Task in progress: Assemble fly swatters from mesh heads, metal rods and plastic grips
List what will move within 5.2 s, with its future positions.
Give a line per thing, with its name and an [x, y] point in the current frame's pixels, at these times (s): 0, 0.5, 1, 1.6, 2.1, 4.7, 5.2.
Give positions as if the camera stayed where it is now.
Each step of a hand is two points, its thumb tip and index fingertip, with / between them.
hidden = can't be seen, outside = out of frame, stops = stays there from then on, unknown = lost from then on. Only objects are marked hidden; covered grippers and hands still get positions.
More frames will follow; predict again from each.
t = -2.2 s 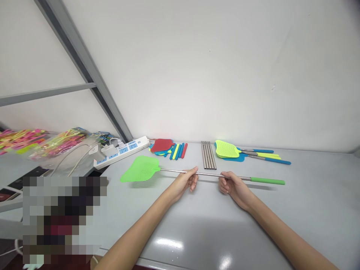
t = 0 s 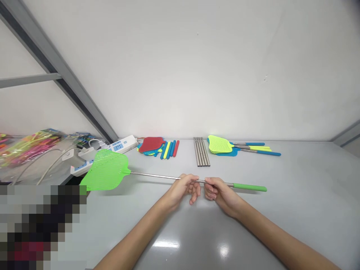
green fly swatter with telescopic metal rod: [176, 178] [176, 175] [177, 174] [179, 173] [181, 169] [195, 160] [188, 163]
left hand: [198, 177]/[200, 197] [192, 173]/[191, 190] [190, 171]/[188, 188] [187, 170]/[179, 183] [185, 165]/[179, 179] unknown
right hand: [207, 179]/[216, 192] [210, 176]/[220, 189] [213, 174]/[223, 187] [215, 174]/[225, 185] [221, 168]/[228, 181] [227, 163]/[231, 174] [225, 164]/[228, 177]

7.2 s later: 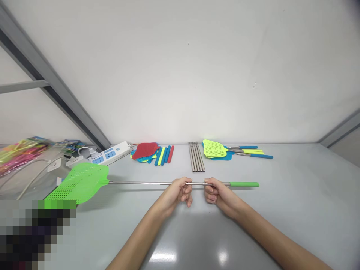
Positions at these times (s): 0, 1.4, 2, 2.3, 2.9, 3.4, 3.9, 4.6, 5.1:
green fly swatter with telescopic metal rod: [162, 183] [161, 180] [161, 179] [161, 178] [163, 177] [162, 177] [168, 175] [160, 185] [158, 192]
left hand: [191, 179]/[186, 193] [186, 176]/[178, 188] [183, 175]/[174, 187] [181, 174]/[173, 185] [180, 173]/[172, 185] [181, 173]/[174, 186] [179, 170]/[173, 185] [193, 178]/[194, 196] [198, 182]/[199, 201]
right hand: [206, 180]/[215, 191] [210, 176]/[220, 186] [212, 175]/[222, 184] [213, 175]/[223, 184] [215, 173]/[225, 181] [216, 172]/[224, 183] [217, 171]/[225, 183] [210, 177]/[213, 194] [207, 183]/[217, 195]

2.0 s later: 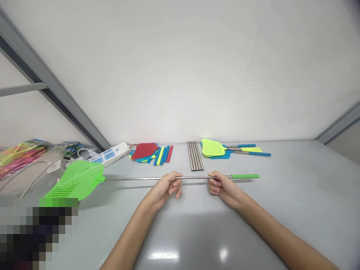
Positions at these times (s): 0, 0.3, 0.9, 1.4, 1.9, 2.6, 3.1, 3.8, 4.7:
green fly swatter with telescopic metal rod: [160, 178] [159, 178] [161, 177] [161, 177] [166, 174] [159, 184] [156, 191] [155, 184] [152, 180]
left hand: [181, 175]/[173, 186] [179, 173]/[171, 185] [178, 173]/[170, 184] [180, 172]/[172, 185] [178, 169]/[172, 185] [191, 177]/[192, 195] [196, 181]/[197, 200] [187, 177]/[182, 190] [180, 174]/[171, 186]
right hand: [210, 174]/[220, 183] [211, 174]/[221, 182] [213, 172]/[223, 180] [214, 171]/[222, 181] [215, 170]/[223, 181] [208, 175]/[211, 192] [205, 182]/[215, 193] [208, 176]/[219, 184] [213, 172]/[224, 180]

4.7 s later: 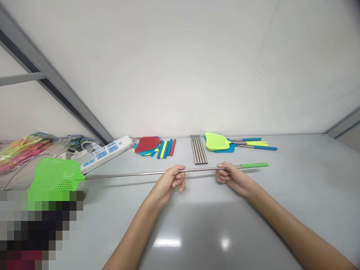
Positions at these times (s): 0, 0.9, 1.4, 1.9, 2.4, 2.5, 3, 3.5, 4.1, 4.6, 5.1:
green fly swatter with telescopic metal rod: [157, 173] [157, 169] [157, 168] [155, 168] [150, 168] [150, 168] [148, 176] [147, 177] [143, 175] stops
left hand: [184, 166]/[176, 179] [177, 164]/[168, 176] [174, 163]/[165, 174] [177, 161]/[169, 176] [184, 162]/[179, 177] [184, 162]/[180, 178] [191, 168]/[189, 184] [187, 168]/[178, 180] [184, 168]/[172, 179] [184, 168]/[171, 179] [182, 167]/[169, 178]
right hand: [218, 165]/[229, 173] [223, 162]/[234, 170] [224, 161]/[235, 169] [223, 160]/[234, 171] [222, 161]/[231, 174] [222, 162]/[231, 175] [217, 166]/[227, 181] [218, 165]/[230, 175] [220, 164]/[232, 174] [221, 164]/[233, 173] [224, 162]/[235, 172]

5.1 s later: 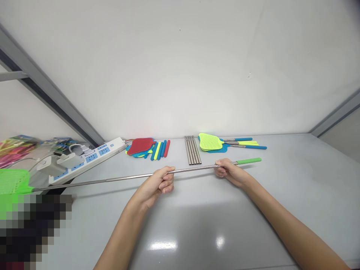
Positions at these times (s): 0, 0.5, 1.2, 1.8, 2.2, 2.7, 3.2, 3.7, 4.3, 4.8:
green fly swatter with telescopic metal rod: [133, 177] [130, 176] [130, 177] [129, 175] [127, 174] [124, 175] [119, 175] [117, 178] [125, 178] [129, 178]
left hand: [175, 168]/[162, 180] [172, 167]/[160, 180] [171, 167]/[159, 179] [169, 166]/[157, 179] [167, 165]/[155, 178] [182, 161]/[174, 178] [195, 164]/[191, 180] [193, 170]/[187, 187] [192, 170]/[181, 182] [194, 169]/[183, 180]
right hand: [216, 162]/[227, 172] [218, 160]/[229, 170] [219, 160]/[230, 169] [222, 158]/[233, 167] [226, 156]/[237, 165] [226, 157]/[232, 169] [219, 158]/[218, 176] [215, 167]/[225, 185] [220, 167]/[233, 177] [226, 165]/[238, 175]

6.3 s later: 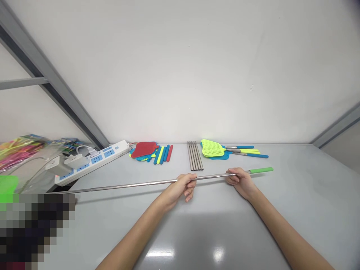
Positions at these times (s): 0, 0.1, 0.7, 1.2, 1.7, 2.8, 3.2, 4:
green fly swatter with telescopic metal rod: [134, 185] [134, 186] [161, 176] [167, 185] [186, 179] [221, 174] [234, 176] [248, 187]
left hand: [196, 175]/[188, 188] [197, 175]/[190, 188] [186, 166]/[183, 181] [199, 176]/[194, 191] [194, 172]/[190, 186] [177, 166]/[180, 175] [174, 168]/[178, 174] [197, 184]/[206, 207]
right hand: [229, 170]/[241, 180] [230, 170]/[242, 180] [246, 160]/[251, 175] [217, 177]/[208, 176] [238, 165]/[233, 168] [233, 166]/[227, 171] [230, 170]/[225, 176] [217, 181]/[226, 206]

